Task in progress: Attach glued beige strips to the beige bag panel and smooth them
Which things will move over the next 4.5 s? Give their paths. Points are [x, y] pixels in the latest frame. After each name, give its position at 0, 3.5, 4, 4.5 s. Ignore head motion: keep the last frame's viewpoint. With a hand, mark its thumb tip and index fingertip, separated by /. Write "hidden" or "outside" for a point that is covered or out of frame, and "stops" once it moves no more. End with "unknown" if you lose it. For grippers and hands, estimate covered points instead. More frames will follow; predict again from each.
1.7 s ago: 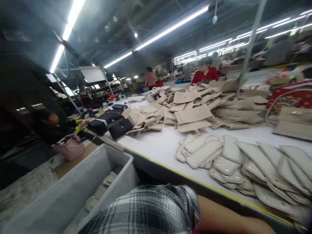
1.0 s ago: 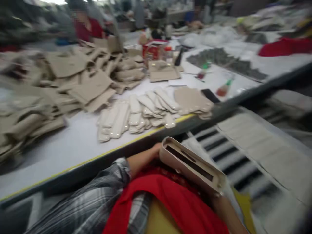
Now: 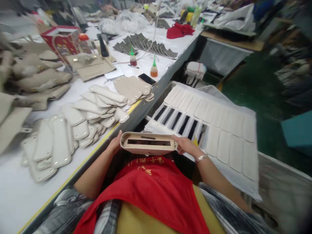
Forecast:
beige handbag shell: [149, 144] hidden hidden [149, 157]
beige bag lining insert with strip base: [213, 142] [216, 135] [197, 131] [145, 120]
right hand: [171, 137]/[174, 146] [216, 136]/[216, 139] unknown

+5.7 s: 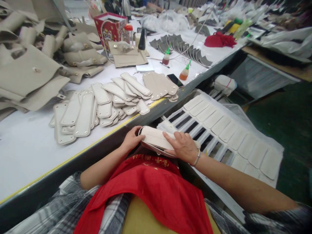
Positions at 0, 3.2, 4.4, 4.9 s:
beige handbag shell: [155, 147] [165, 145] stops
beige bag lining insert with strip base: [156, 137] [166, 139] stops
left hand: [145, 136]/[143, 128] [146, 133]/[140, 137] [146, 126]/[140, 134] [143, 129]/[139, 134]
right hand: [166, 150]/[165, 134] [186, 148]/[184, 152] [187, 149]/[190, 157] [189, 149]/[190, 156]

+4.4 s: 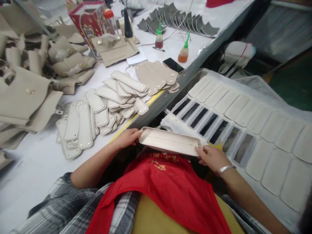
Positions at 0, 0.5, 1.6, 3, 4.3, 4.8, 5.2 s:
beige bag lining insert with strip base: [170, 140] [171, 139] [171, 141] [166, 140] [171, 141] [170, 141] [174, 146]
left hand: [144, 131]/[140, 139] [143, 133]/[140, 138] [147, 135]/[140, 139] [191, 160]/[193, 155] [147, 133]/[140, 135] [169, 135]/[171, 128] [181, 139]/[184, 141]
right hand: [196, 148]/[200, 156] [198, 147]/[200, 155] [199, 146]/[201, 154] [200, 144]/[201, 152] [194, 144]/[200, 152] [197, 141]/[196, 135] [195, 141]/[192, 142]

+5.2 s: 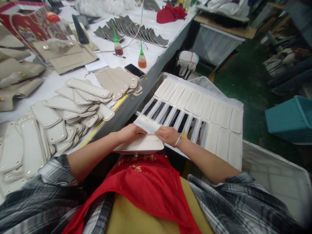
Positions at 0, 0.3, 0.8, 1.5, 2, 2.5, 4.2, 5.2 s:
beige handbag shell: [139, 146] [142, 145] [137, 144] [130, 143] [136, 144] [131, 146] [131, 144] [131, 139]
beige bag lining insert with strip base: [139, 143] [142, 143] [137, 142] [130, 140] [136, 141] [131, 142] [132, 139] [131, 136]
left hand: [144, 135]/[148, 136] [143, 138]/[147, 138] [137, 136]/[144, 136] [109, 136]/[118, 137] [113, 136]/[119, 139] [142, 152]/[142, 152] [141, 146]/[140, 146] [129, 142]/[127, 144]
right hand: [156, 134]/[155, 136] [157, 138]/[156, 137] [148, 134]/[151, 133] [119, 135]/[125, 132] [139, 134]/[144, 132] [154, 151]/[154, 150] [153, 146]/[150, 156] [139, 141]/[135, 148]

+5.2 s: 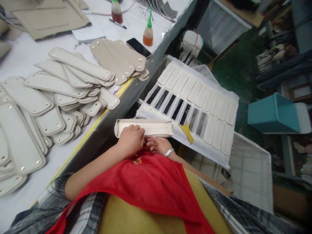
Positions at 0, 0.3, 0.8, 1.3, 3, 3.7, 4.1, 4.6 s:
beige handbag shell: [144, 131] [143, 131] [144, 130] [142, 130] [150, 135] [151, 137] [157, 137] [153, 136]
beige bag lining insert with strip base: [144, 127] [143, 127] [144, 127] [142, 127] [151, 131] [152, 133] [157, 134] [153, 133]
yellow plastic scraper: [187, 131] [187, 131] [187, 131] [187, 131] hidden [189, 125] [179, 132] [178, 127]
left hand: [143, 135]/[140, 137] [144, 136]/[140, 135] [132, 134]/[129, 134] [123, 133]/[122, 134] [171, 144]/[171, 126] [170, 140]/[170, 125] [179, 116]/[175, 126] [175, 117]/[170, 123]
right hand: [152, 133]/[148, 140] [148, 135]/[143, 141] [142, 134]/[135, 140] [134, 134]/[127, 141] unknown

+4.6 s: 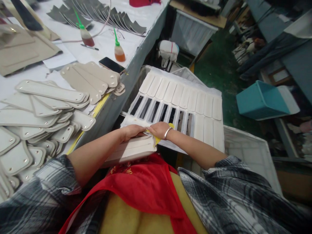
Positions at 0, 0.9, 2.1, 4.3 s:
beige handbag shell: [131, 151] [126, 154] [121, 155] [119, 162]
beige bag lining insert with strip base: [131, 148] [126, 150] [121, 150] [117, 156]
yellow plastic scraper: [158, 135] [149, 134] [157, 152] [125, 148]
left hand: [150, 128]/[149, 134] [137, 138]/[135, 135] [152, 152]/[146, 130] [92, 155]/[93, 143]
right hand: [145, 128]/[152, 132] [132, 132]/[138, 133] [157, 139]/[158, 142] [129, 123]/[132, 136]

